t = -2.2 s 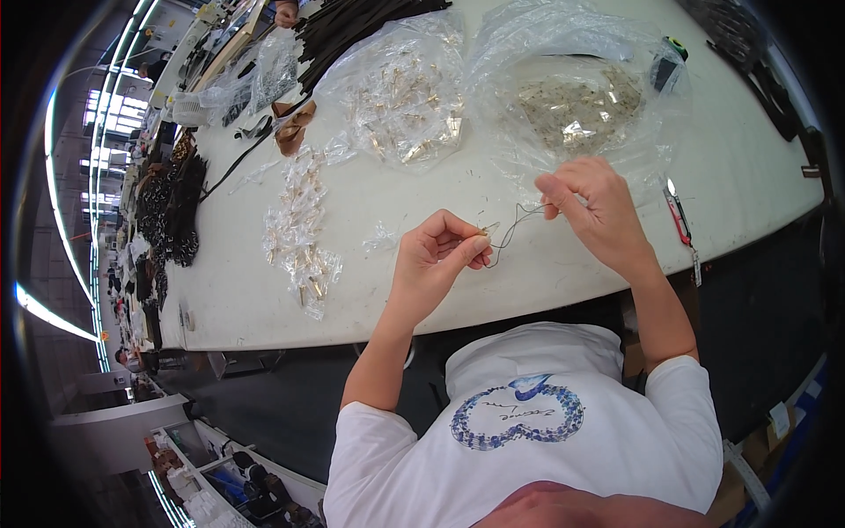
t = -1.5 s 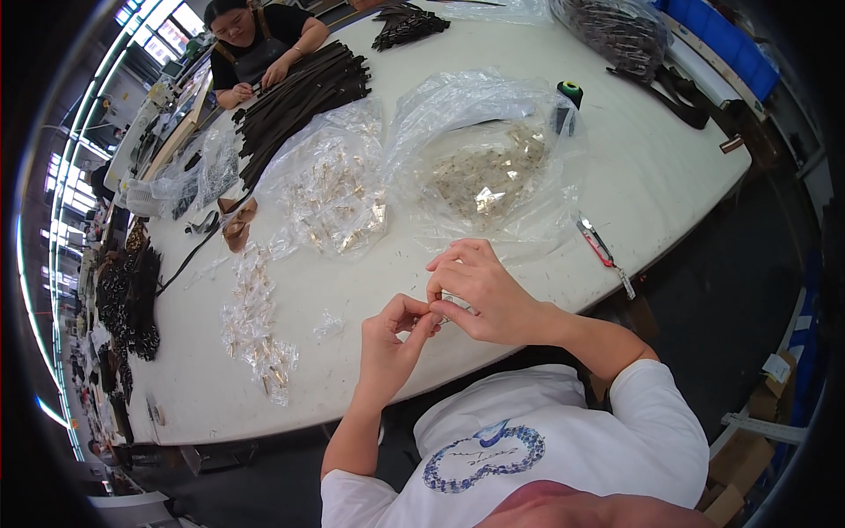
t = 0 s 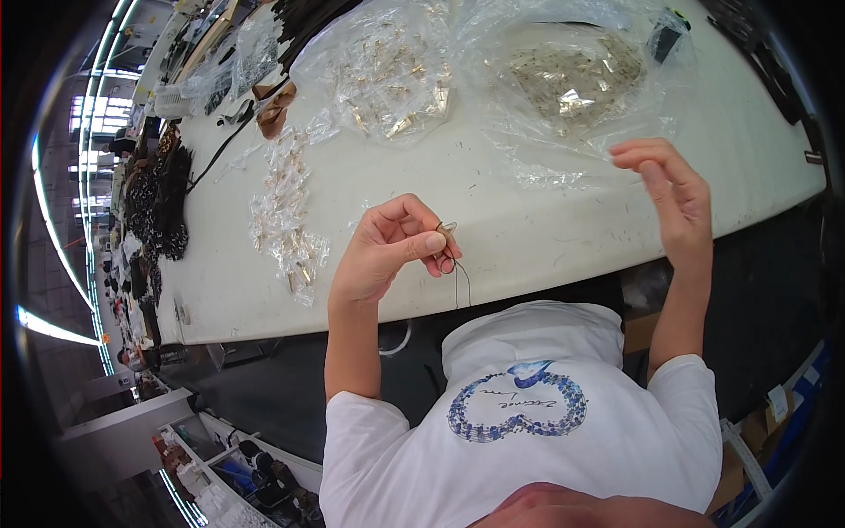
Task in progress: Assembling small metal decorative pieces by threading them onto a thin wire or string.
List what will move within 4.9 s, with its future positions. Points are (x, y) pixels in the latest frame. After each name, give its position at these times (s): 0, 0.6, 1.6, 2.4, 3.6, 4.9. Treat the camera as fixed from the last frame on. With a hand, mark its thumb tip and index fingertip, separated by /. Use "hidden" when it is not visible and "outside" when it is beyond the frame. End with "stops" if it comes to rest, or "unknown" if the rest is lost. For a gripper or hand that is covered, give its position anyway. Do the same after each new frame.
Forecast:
thin black thread: (462, 275) (501, 252) (611, 193) (562, 205) (595, 195) (649, 184)
gold metal ornament: (445, 231) (469, 237) (467, 251) (473, 238) (484, 218) (461, 250)
left hand: (440, 238)/(432, 237) (470, 244)/(459, 244) (467, 261)/(458, 259) (468, 248)/(466, 245) (479, 223)/(478, 223) (445, 236)/(460, 241)
right hand: (634, 173)/(615, 164) (502, 220)/(492, 239) (795, 156)/(791, 133) (765, 148)/(763, 133) (519, 180)/(510, 197) (733, 129)/(730, 120)

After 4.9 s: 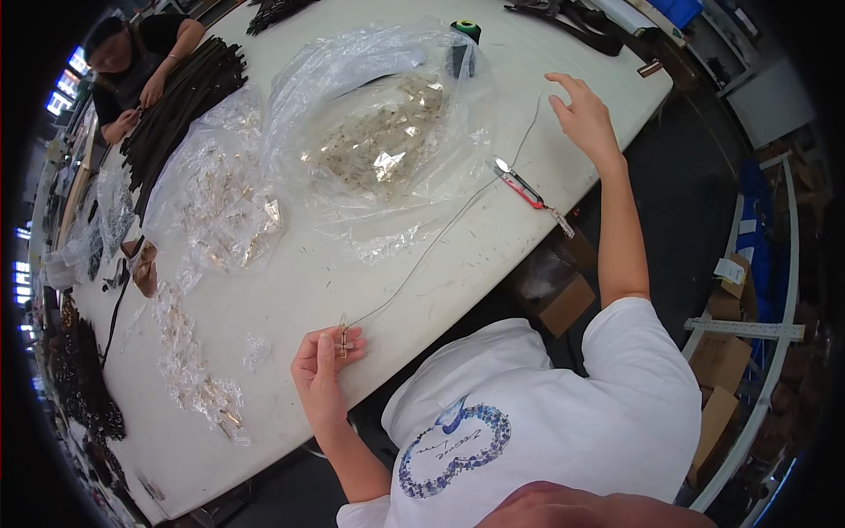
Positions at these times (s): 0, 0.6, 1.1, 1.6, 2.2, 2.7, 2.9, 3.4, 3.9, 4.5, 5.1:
thin black thread: (462, 213) (377, 265) (387, 262) (396, 253) (405, 248) (385, 266) stops
red thread snips: (520, 186) (532, 180) (388, 278) (366, 302) (363, 301) (482, 208) stops
gold metal ornament: (343, 341) (308, 335) (346, 310) (342, 307) (350, 310) (338, 320) (333, 315) (292, 305) (279, 304) (280, 298) (322, 321)
small clear plastic bag: (256, 351) (256, 351) (256, 351) (256, 351) (256, 351) (256, 351) (256, 351) (256, 351) (294, 341) (301, 336) (317, 330)
left hand: (324, 335)/(339, 333) (301, 342)/(307, 325) (336, 320)/(340, 300) (339, 318)/(339, 300) (343, 319)/(344, 302) (330, 325)/(323, 323) (330, 324)/(322, 322) (260, 356)/(239, 351) (292, 338)/(304, 330) (305, 330)/(308, 324) (313, 338)/(321, 330)
right hand: (549, 98)/(544, 90) (548, 182)/(545, 178) (392, 290)/(398, 281) (367, 313)/(378, 302) (365, 305)/(378, 304) (396, 285)/(388, 269) (352, 319)/(349, 307) (313, 289)/(317, 281) (297, 292)/(299, 284) (305, 290)/(307, 284) (338, 315)/(336, 303)

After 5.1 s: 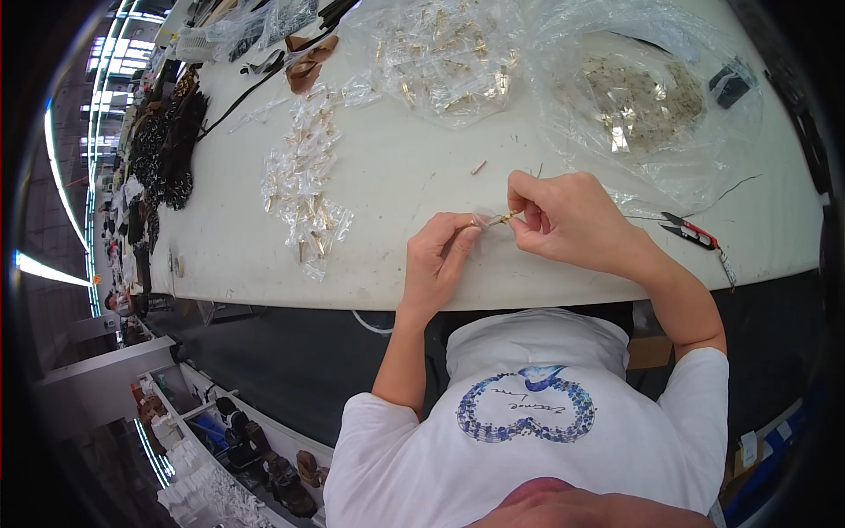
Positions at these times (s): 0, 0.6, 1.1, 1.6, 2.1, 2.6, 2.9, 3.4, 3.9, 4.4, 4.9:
gold metal ornament: (499, 219) (475, 226) hidden hidden hidden hidden hidden hidden hidden hidden hidden
gold metal ornament: hidden hidden hidden hidden hidden (464, 197) (473, 179) (477, 174) (488, 167) (471, 169) (455, 170)
small clear plastic bag: hidden hidden hidden hidden (384, 122) (459, 215) (466, 202) (472, 194) (487, 184) (485, 195) (464, 188)
left hand: (468, 227)/(478, 224) (463, 204)/(483, 194) (439, 206)/(440, 181) (321, 139)/(301, 117) (388, 135)/(384, 126) (440, 218)/(451, 214) (452, 208)/(463, 195) (455, 203)/(461, 180) (488, 210)/(480, 178) (479, 208)/(480, 195) (459, 206)/(459, 203)
right hand: (520, 225)/(526, 212) (493, 226)/(495, 213) (483, 104)/(470, 63) (492, 194)/(478, 183) (498, 196)/(481, 184) (484, 198)/(465, 187) (496, 198)/(491, 187) (488, 193)/(491, 195) (492, 184)/(489, 191) (491, 202)/(497, 198) (490, 215)/(502, 211)

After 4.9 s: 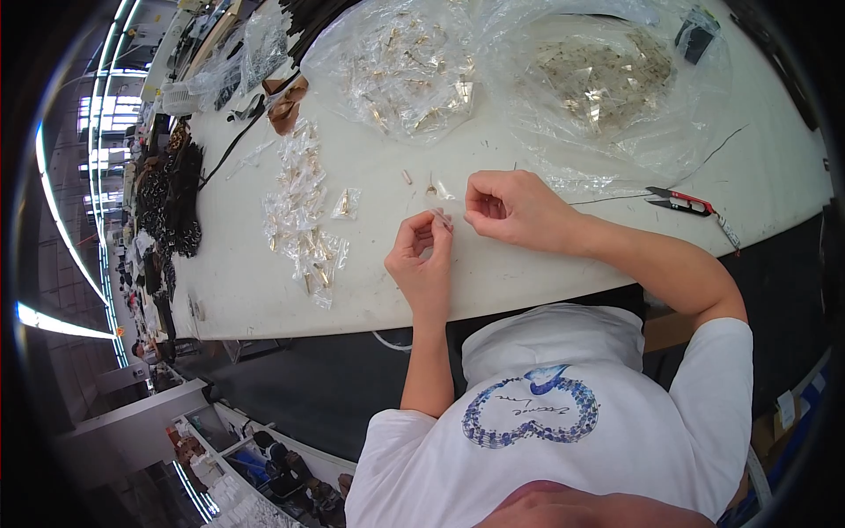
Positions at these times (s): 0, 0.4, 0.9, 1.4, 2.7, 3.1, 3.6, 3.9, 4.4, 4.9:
gold metal ornament: (432, 186) (456, 186) (449, 195) (452, 193) (460, 194) (444, 192) (427, 199) (431, 195) (447, 188) (463, 175)
small clear plastic bag: (444, 202) (459, 200) (456, 205) (455, 206) (457, 208) (472, 191) (433, 204) (447, 203) (455, 195) (400, 232)
left hand: (443, 220)/(443, 216) (466, 223)/(463, 220) (462, 223)/(460, 222) (472, 225)/(465, 217) (446, 221)/(443, 215) (465, 225)/(454, 223) (411, 217)/(423, 221) (421, 219)/(415, 192) (422, 205)/(431, 193) (368, 219)/(365, 211)
right hand: (470, 224)/(482, 218) (473, 222)/(484, 217) (474, 224)/(482, 215) (475, 220)/(483, 211) (477, 223)/(487, 216) (474, 193)/(467, 192) (467, 201)/(472, 192) (468, 195)/(462, 191) (470, 189)/(449, 183) (479, 186)/(472, 174)

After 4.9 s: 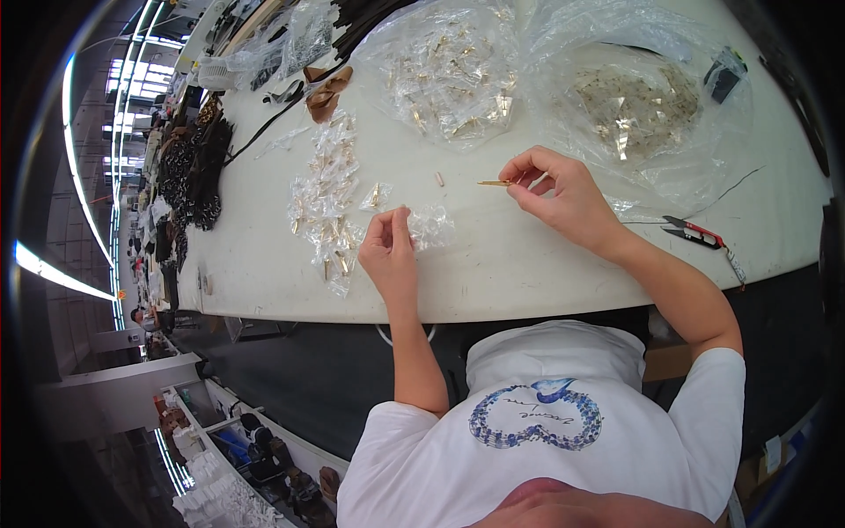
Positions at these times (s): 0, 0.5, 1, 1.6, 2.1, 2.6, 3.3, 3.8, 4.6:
gold metal ornament: (496, 182) (479, 204) (496, 228) (465, 216) (456, 220) (473, 219) (504, 208) (471, 235) (448, 236)
small clear plastic bag: (429, 228) (408, 236) stops
small pinkish metal bar: (440, 180) (440, 180) (440, 180) (440, 180) (440, 178) (501, 196) (505, 213) (472, 235) hidden
left hand: (399, 213)/(396, 205) (487, 212)/(495, 200) (500, 240)/(501, 232) (466, 230)/(474, 231) (462, 234)/(468, 235) (478, 233)/(483, 238) (505, 227)/(509, 232) (477, 240)/(471, 251) (516, 240)/(526, 233)
right hand: (510, 195)/(505, 183) (497, 219)/(491, 204) (499, 212)/(502, 217) (516, 158)/(514, 159) (450, 175)/(446, 172) (514, 196)/(503, 186) (526, 217)/(530, 211) (563, 209)/(567, 199) (549, 271)/(556, 266)

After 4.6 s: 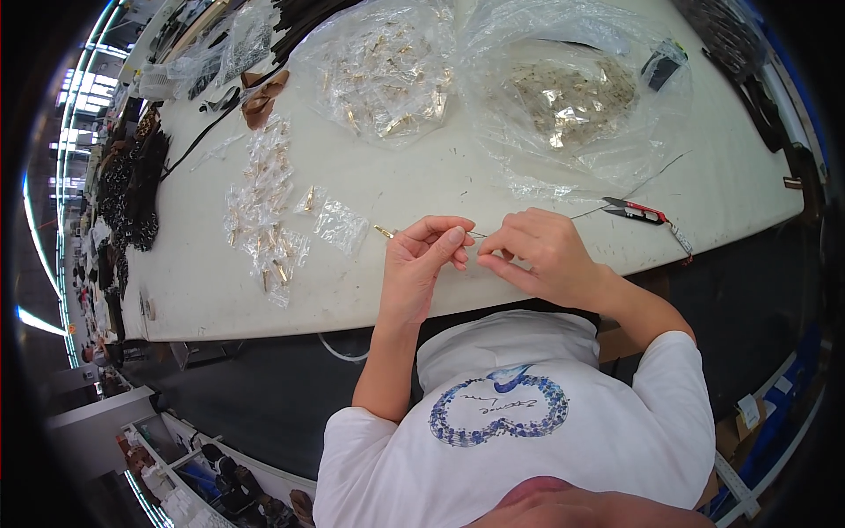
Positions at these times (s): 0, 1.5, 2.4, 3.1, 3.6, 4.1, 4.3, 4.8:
thin black thread: (584, 214) (591, 210) (587, 207) (591, 207) (544, 220) (581, 211) stops
left hand: (457, 230)/(466, 223) (458, 239)/(462, 233) (454, 228)/(454, 216) (466, 234)/(470, 218) (456, 232)/(458, 224) (465, 254)/(469, 249) (464, 250)/(471, 246) (454, 240)/(463, 233)
right hand: (493, 259)/(500, 253) (491, 239)/(486, 220) (488, 229)/(496, 228) (484, 221)/(482, 226) (498, 216)/(486, 210) (485, 251)/(476, 247) (489, 247)/(484, 243) (496, 218)/(483, 218)

